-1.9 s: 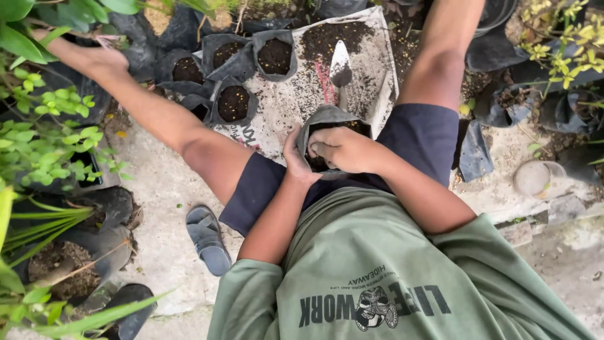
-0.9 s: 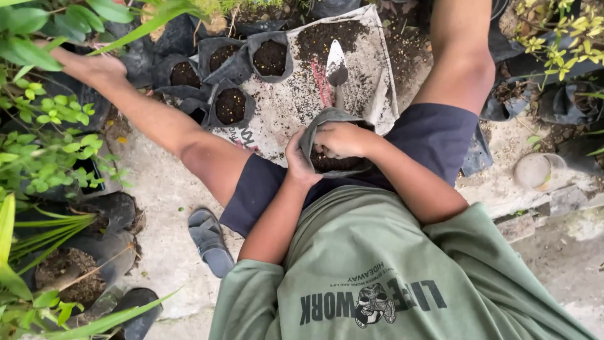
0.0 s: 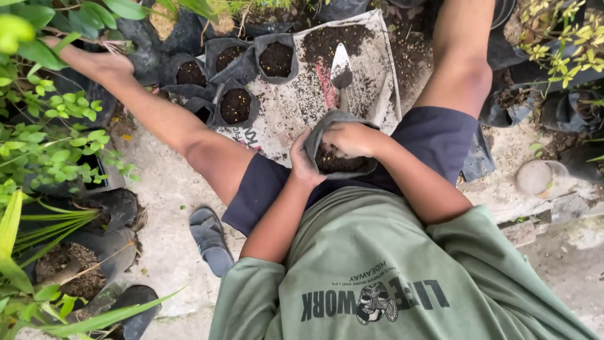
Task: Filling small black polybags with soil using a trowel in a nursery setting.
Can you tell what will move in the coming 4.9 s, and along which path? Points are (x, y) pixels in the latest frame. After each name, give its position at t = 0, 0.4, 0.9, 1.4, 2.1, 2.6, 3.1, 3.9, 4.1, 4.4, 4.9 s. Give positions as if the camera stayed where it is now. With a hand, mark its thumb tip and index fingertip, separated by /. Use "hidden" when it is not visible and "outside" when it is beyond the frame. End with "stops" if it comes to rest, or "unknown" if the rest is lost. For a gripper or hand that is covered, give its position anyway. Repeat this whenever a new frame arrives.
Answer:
black polybag filled with soil: (341, 145) (331, 139) (333, 144) (333, 140) (336, 138) (330, 136) (324, 137) (322, 135) (326, 137) (328, 140) (324, 135)
left hand: (308, 126)/(326, 124) (299, 123)/(317, 119) (301, 118)/(326, 117) (297, 113)/(327, 118) (296, 114)/(324, 113) (293, 116)/(315, 115) (282, 113)/(300, 121) (289, 119)/(309, 117) (292, 120)/(308, 125) (294, 117)/(305, 126) (292, 118)/(302, 124)
right hand: (329, 154)/(328, 151) (325, 140)/(325, 151) (339, 117)/(343, 121) (324, 155)/(325, 152) (319, 151)/(318, 152) (317, 151)/(315, 155) (307, 149)/(312, 153) (310, 147)/(310, 150) (312, 141)/(311, 147) (311, 141)/(310, 151) (310, 139)/(305, 146)

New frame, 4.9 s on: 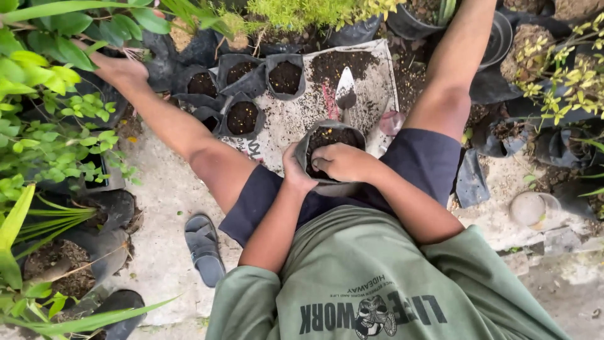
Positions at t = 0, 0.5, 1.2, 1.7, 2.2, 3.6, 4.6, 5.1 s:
left hand: (301, 136)/(310, 143) (293, 129)/(309, 132) (300, 136)/(310, 143) (306, 133)/(317, 135) (301, 132)/(314, 133) (306, 134)/(317, 136) (303, 121)/(328, 130) (306, 127)/(327, 131)

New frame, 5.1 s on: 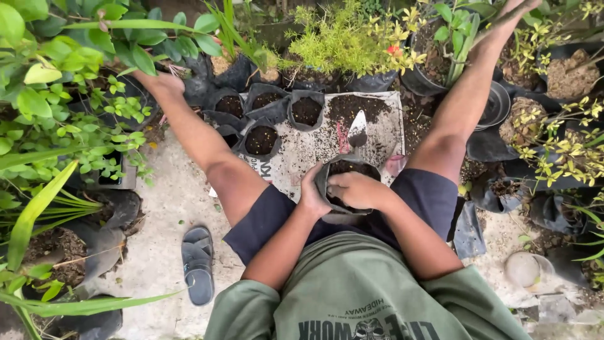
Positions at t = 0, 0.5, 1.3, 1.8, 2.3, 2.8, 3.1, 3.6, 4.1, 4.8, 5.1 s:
left hand: (319, 155)/(338, 161) (313, 156)/(330, 155) (311, 154)/(346, 162) (307, 154)/(333, 157) (313, 162)/(331, 163) (316, 163)/(330, 163) (318, 165)/(330, 166) (318, 167)/(327, 172) (314, 166)/(332, 165) (318, 167)/(333, 169) (317, 164)/(335, 164)
right hand: (331, 185)/(327, 185) (331, 178)/(325, 182) (347, 158)/(346, 157) (339, 196)/(345, 202) (331, 198)/(334, 201) (331, 189)/(332, 194) (331, 192)/(329, 192) (330, 191)/(328, 194) (332, 191)/(330, 195) (336, 192)/(335, 189) (336, 198)/(337, 199)

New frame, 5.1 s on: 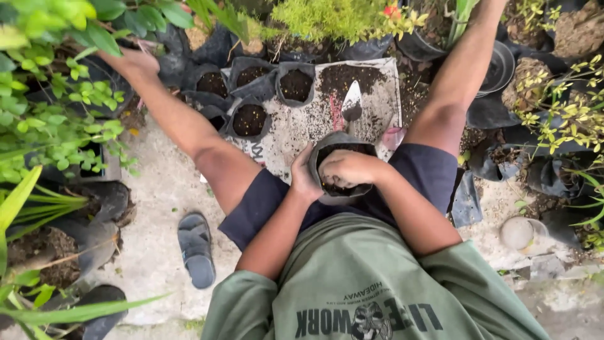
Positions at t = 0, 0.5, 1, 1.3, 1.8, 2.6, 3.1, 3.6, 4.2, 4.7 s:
left hand: (310, 142)/(329, 140) (312, 144)/(328, 141) (303, 140)/(320, 135) (297, 137)/(327, 132) (304, 141)/(327, 138) (307, 142)/(322, 142) (308, 138)/(313, 148) (290, 126)/(326, 145) (295, 133)/(331, 134) (292, 134)/(324, 133)
right hand: (331, 178)/(332, 179) (332, 165)/(334, 170) (346, 150)/(349, 138) (358, 134)/(360, 131) (334, 178)/(343, 188) (322, 177)/(324, 177) (322, 166)/(318, 168) (323, 162)/(321, 172) (326, 176)/(326, 181) (324, 168)/(321, 174)

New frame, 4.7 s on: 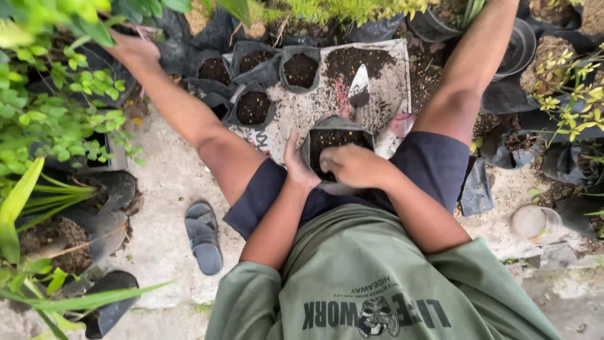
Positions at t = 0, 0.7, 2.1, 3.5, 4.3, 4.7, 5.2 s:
black polybag filled with soil: (338, 152) (336, 149) (300, 130) (305, 142) (298, 125) (290, 127) (292, 128)
left hand: (292, 124)/(325, 122) (291, 122)/(323, 117) (284, 108)/(288, 123) (291, 135)/(289, 137) (290, 137)/(282, 138) (276, 135)/(268, 130) (277, 133)/(271, 131)
right hand: (326, 158)/(323, 164) (325, 136)/(321, 141) (316, 125)/(318, 124) (321, 145)/(325, 140) (318, 123)/(322, 118) (315, 130)/(319, 122) (310, 129)/(317, 127)

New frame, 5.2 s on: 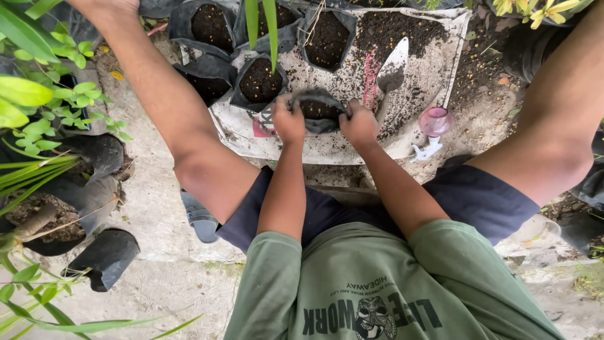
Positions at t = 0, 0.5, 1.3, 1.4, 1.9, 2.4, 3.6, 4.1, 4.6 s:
black polybag filled with soil: (318, 110) (316, 107) (311, 98) (313, 100) (314, 101) (316, 99) (313, 102) (313, 102) hidden
pink spray bottle with white trigger: (433, 128) (433, 128) (433, 128) (433, 128) (433, 128) (433, 128) (395, 84) (338, 95) (337, 129)
left hand: (296, 104)/(289, 101) (296, 105)/(283, 105) (291, 100)/(282, 89) (295, 103)/(279, 96) (299, 110)/(284, 103) (295, 110)/(281, 100) (361, 131)/(358, 95) (329, 92)/(319, 86) (348, 107)/(335, 101)
right hand: (338, 113)/(347, 111) (337, 115)/(345, 112) (337, 111)/(342, 106) (336, 113)/(344, 101) (334, 111)/(343, 101) (340, 107)/(343, 104) (412, 60)/(388, 66) (361, 83)/(366, 77) (333, 120)/(343, 122)

